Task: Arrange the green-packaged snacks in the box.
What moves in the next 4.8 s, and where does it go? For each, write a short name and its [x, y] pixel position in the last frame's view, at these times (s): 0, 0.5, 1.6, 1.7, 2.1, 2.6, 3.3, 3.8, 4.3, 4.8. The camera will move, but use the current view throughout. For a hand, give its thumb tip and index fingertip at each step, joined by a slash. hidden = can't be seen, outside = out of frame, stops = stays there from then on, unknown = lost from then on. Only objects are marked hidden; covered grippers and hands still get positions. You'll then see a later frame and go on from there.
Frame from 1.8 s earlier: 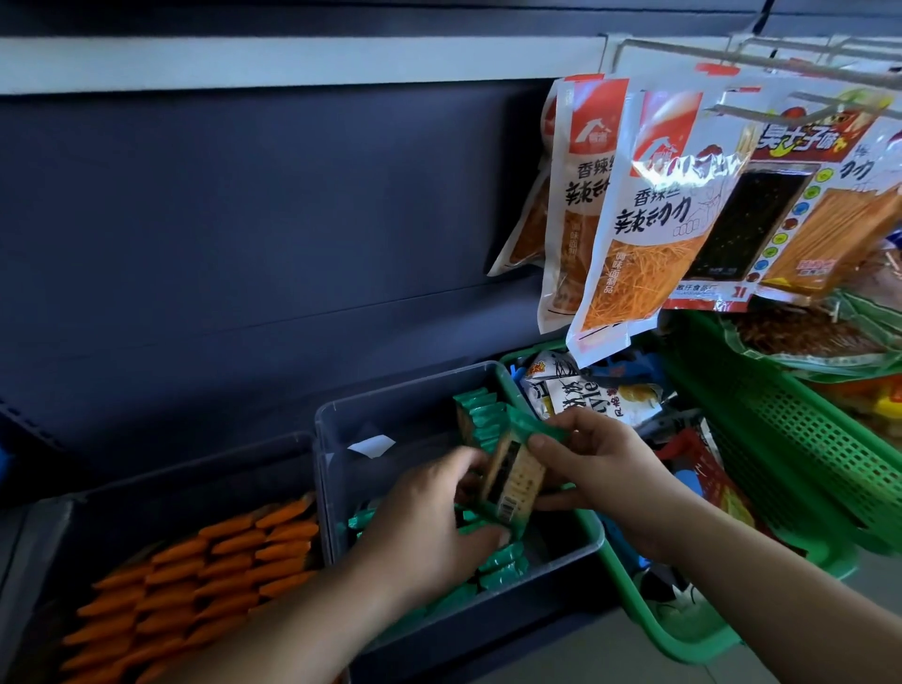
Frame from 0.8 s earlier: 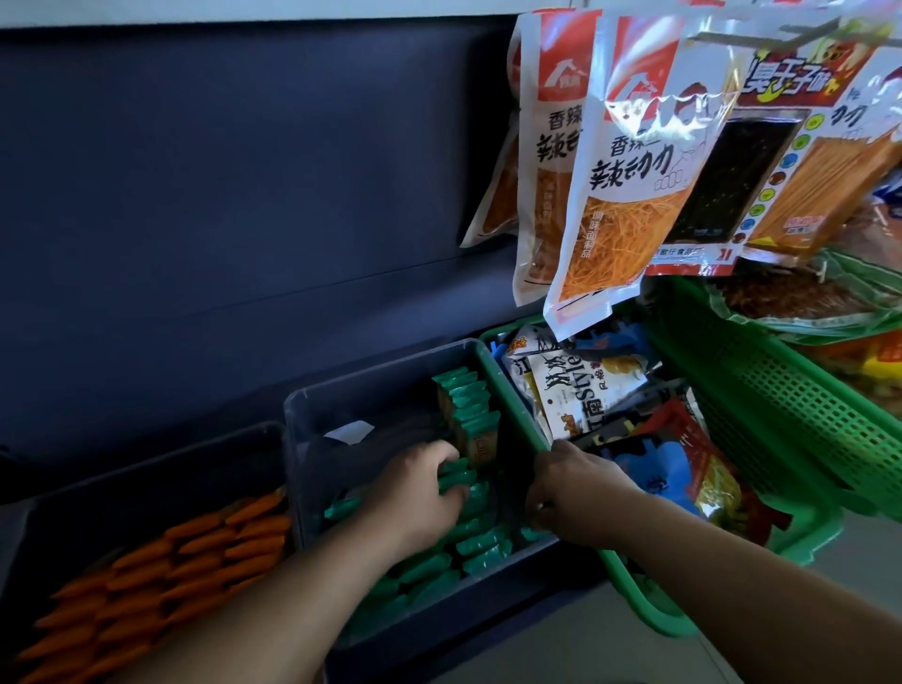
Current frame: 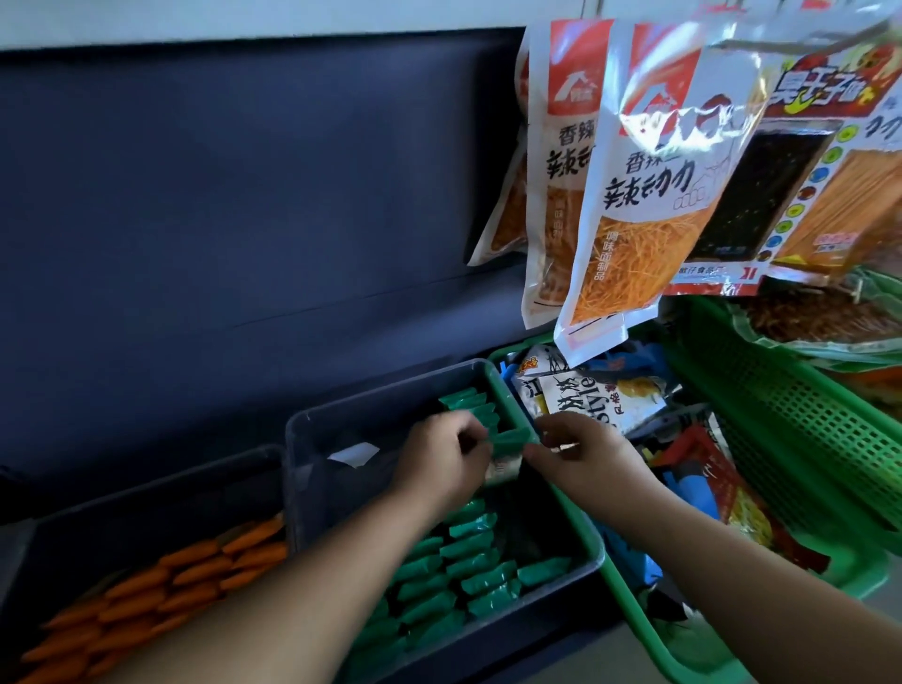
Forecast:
green-wrapped cracker packet: [506, 456] [486, 530] [469, 500] [474, 502] [485, 505] [499, 487] [518, 507] [540, 543] [541, 553] [541, 553]
green-wrapped cracker packet: [480, 442] [480, 442] [480, 442] [480, 442] [480, 442] [480, 442] [480, 442] [480, 442] [482, 446] [494, 429]
left hand: [486, 445]/[489, 445] [465, 464]/[457, 446] [472, 504]/[464, 495] [474, 482]/[461, 472] [435, 444]/[446, 445] [524, 552]/[489, 472] [491, 508]/[498, 505] [462, 517]/[459, 478] [477, 447]/[471, 426] [482, 416]/[487, 400]
right hand: [523, 445]/[530, 428] [493, 447]/[487, 452] [487, 456]/[475, 422] [488, 462]/[479, 439] [488, 454]/[487, 444] [498, 442]/[534, 439] [536, 468]/[530, 467] [534, 543]/[527, 534] [509, 458]/[540, 491] [510, 421]/[514, 395]

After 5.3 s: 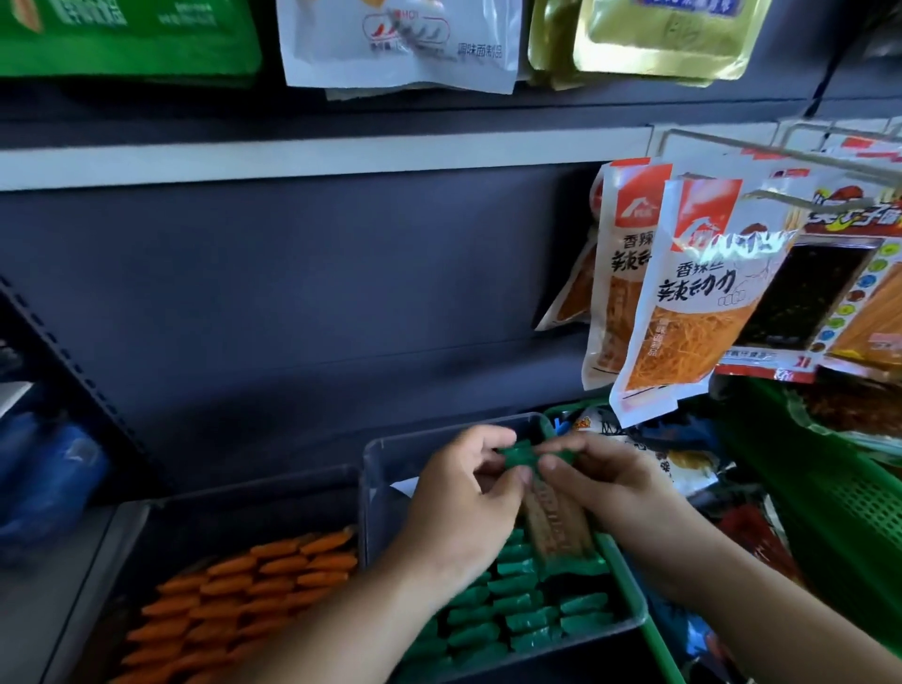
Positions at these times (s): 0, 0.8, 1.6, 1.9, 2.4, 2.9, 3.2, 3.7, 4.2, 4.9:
green-wrapped cracker packet: [555, 511] [526, 497] [544, 518] [554, 511] [568, 525] [573, 583] stops
green-wrapped cracker packet: [531, 474] [531, 474] [531, 474] [531, 474] [531, 474] [531, 474] [529, 479] [519, 495] [516, 493] [524, 490]
left hand: [529, 468]/[526, 446] [568, 523]/[517, 495] [530, 473]/[524, 472] [577, 554]/[538, 509] [544, 540]/[555, 513] [509, 553]/[503, 518] [522, 486]/[520, 466] [509, 492]/[512, 479] [504, 479]/[505, 480] [513, 523]/[509, 508]
right hand: [545, 461]/[536, 456] [530, 475]/[542, 455] [546, 490]/[542, 471] [551, 469]/[580, 475] [584, 499]/[578, 483] [572, 579]/[567, 564] [564, 498]/[573, 527] [558, 496]/[556, 506] [526, 483]/[522, 467] [554, 452]/[550, 456]

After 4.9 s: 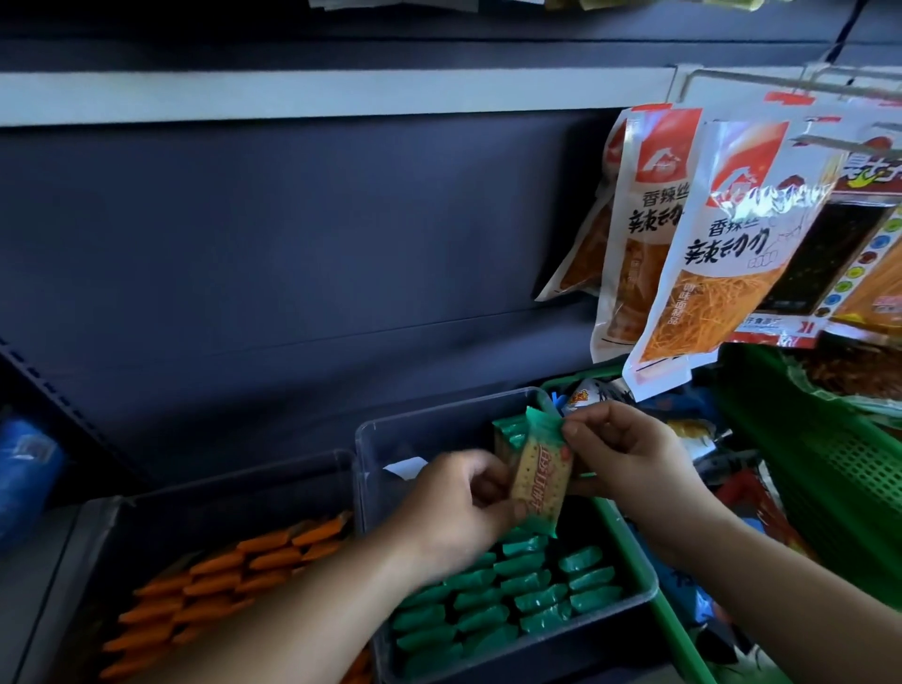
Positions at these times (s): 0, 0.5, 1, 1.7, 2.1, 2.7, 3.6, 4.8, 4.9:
green-wrapped cracker packet: [541, 472] [522, 464] [536, 513] [552, 485] [561, 498] [567, 543] [578, 542] stops
green-wrapped cracker packet: [529, 440] [529, 440] [529, 440] [529, 440] [529, 440] [529, 440] [529, 452] [543, 462] [538, 457]
left hand: [527, 506]/[521, 490] [556, 498]/[506, 471] [530, 457]/[521, 477] [571, 539]/[532, 487] [554, 502]/[565, 492] [499, 518]/[500, 486] [507, 453]/[509, 465] [559, 482]/[518, 454] [569, 494]/[521, 463]
right hand: [568, 429]/[564, 434] [546, 454]/[541, 430] [540, 484]/[525, 464] [565, 452]/[567, 448] [572, 478]/[559, 454] [568, 533]/[559, 518] [556, 462]/[560, 466] [552, 429]/[555, 429] [545, 427]/[543, 430]

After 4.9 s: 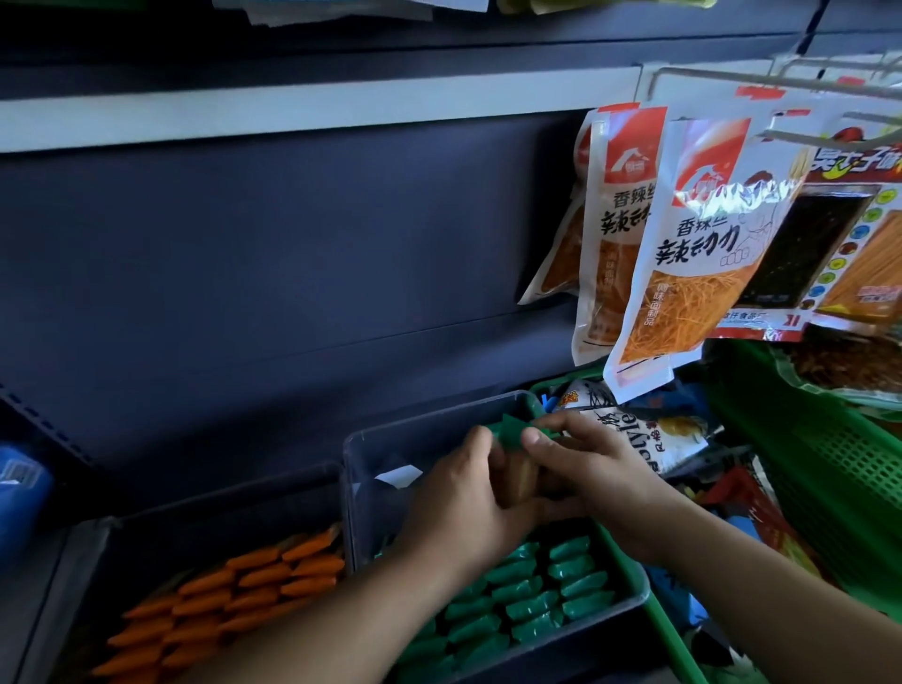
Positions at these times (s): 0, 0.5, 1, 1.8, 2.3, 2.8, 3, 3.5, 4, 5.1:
green-wrapped cracker packet: [517, 465] [526, 505] [546, 467] [534, 469] [555, 517] [558, 535] stops
green-wrapped cracker packet: [509, 438] [509, 438] [509, 438] [509, 438] [509, 438] [513, 439] [510, 445] [501, 456] [505, 451] [524, 471]
left hand: [551, 501]/[503, 472] [517, 456]/[513, 474] [551, 531]/[533, 485] [529, 498]/[542, 507] [486, 512]/[478, 484] [500, 439]/[500, 425] [497, 442]/[493, 426] [488, 442]/[496, 446] [495, 440]/[497, 450] [518, 510]/[517, 490]
right hand: [526, 434]/[525, 437] [534, 478]/[524, 460] [563, 428]/[563, 431] [555, 438]/[538, 427] [553, 501]/[545, 503] [569, 463]/[574, 484] [568, 468]/[568, 486] [559, 461]/[556, 476] [558, 465]/[557, 463] [541, 428]/[527, 429]

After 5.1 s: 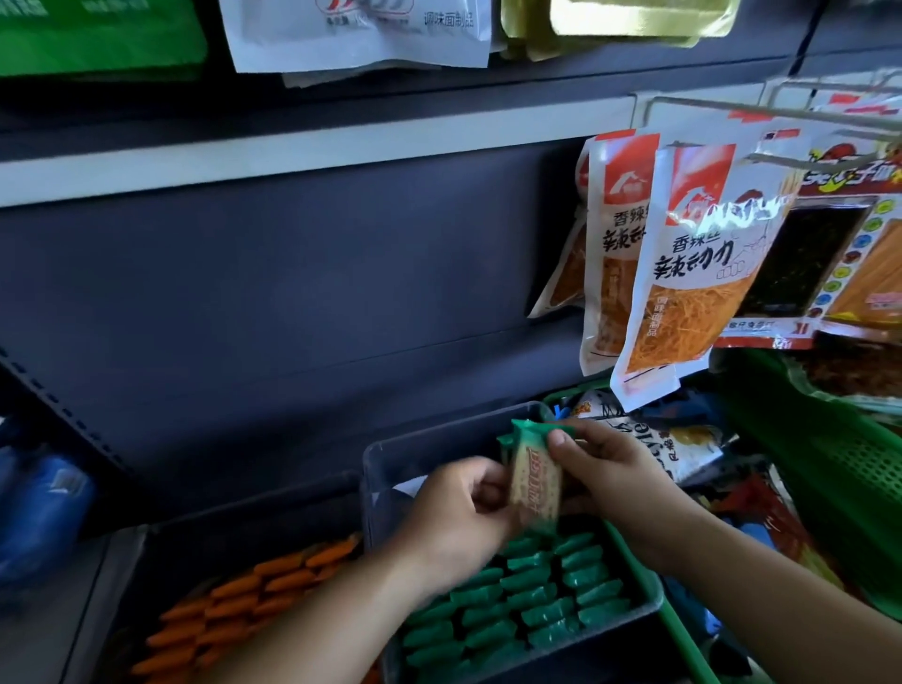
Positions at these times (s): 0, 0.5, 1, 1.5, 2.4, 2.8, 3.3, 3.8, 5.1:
green-wrapped cracker packet: [534, 477] [504, 475] [516, 512] [529, 488] [566, 517] [564, 529] stops
green-wrapped cracker packet: [514, 438] [514, 438] [514, 438] [514, 438] [514, 438] [514, 438] [516, 451] [535, 477] [523, 485]
left hand: [529, 515]/[528, 496] [521, 507]/[488, 484] [509, 458]/[500, 481] [524, 538]/[512, 468] [506, 494]/[498, 476] [502, 484]/[494, 474] [511, 454]/[508, 438] [517, 441]/[521, 449] [544, 520]/[518, 470]
right hand: [550, 436]/[537, 437] [533, 452]/[507, 447] [528, 484]/[516, 456] [551, 457]/[553, 464] [560, 502]/[550, 495] [551, 463]/[570, 487] [555, 429]/[555, 450] [539, 447]/[544, 426] [537, 455]/[550, 466]

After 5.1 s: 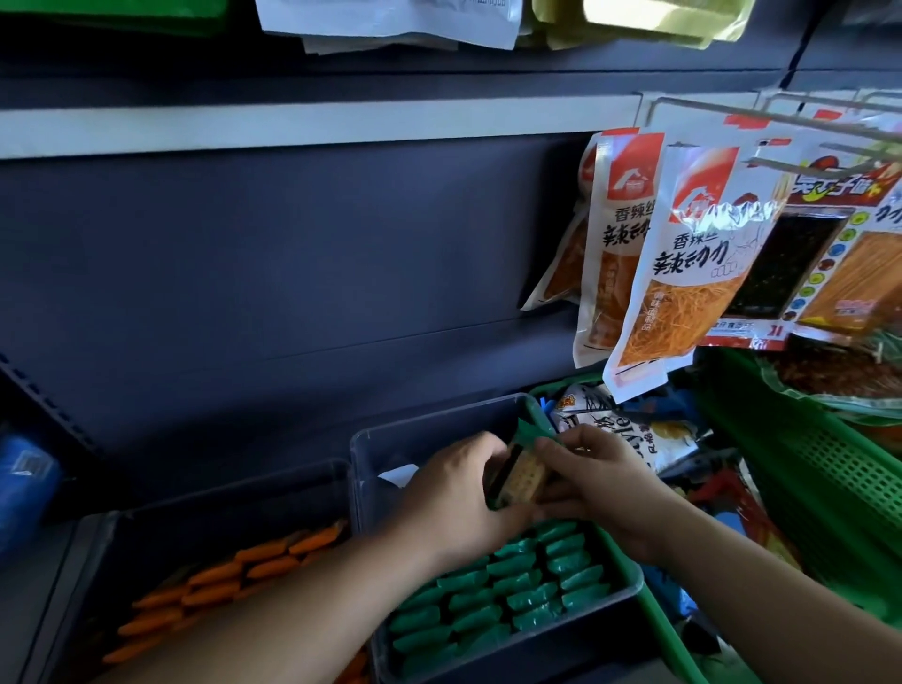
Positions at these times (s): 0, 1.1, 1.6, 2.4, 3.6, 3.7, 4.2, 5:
green-wrapped cracker packet: [520, 471] [556, 465] [532, 505] hidden hidden hidden hidden hidden
row of green snack packets: hidden [416, 607] [416, 607] [416, 607] [411, 593] [410, 583] [394, 538] [393, 507]
left hand: [539, 505]/[514, 457] [492, 484]/[490, 477] [416, 515]/[414, 516] [362, 583]/[367, 540] [367, 586]/[363, 537] [364, 592]/[360, 539] [356, 562]/[350, 517] [365, 546]/[365, 508]
right hand: [533, 442]/[544, 454] [565, 455]/[568, 441] [542, 494]/[537, 492] [433, 656]/[391, 533] [435, 654]/[370, 520] [430, 638]/[373, 509] [403, 596]/[365, 470] [404, 550]/[381, 459]

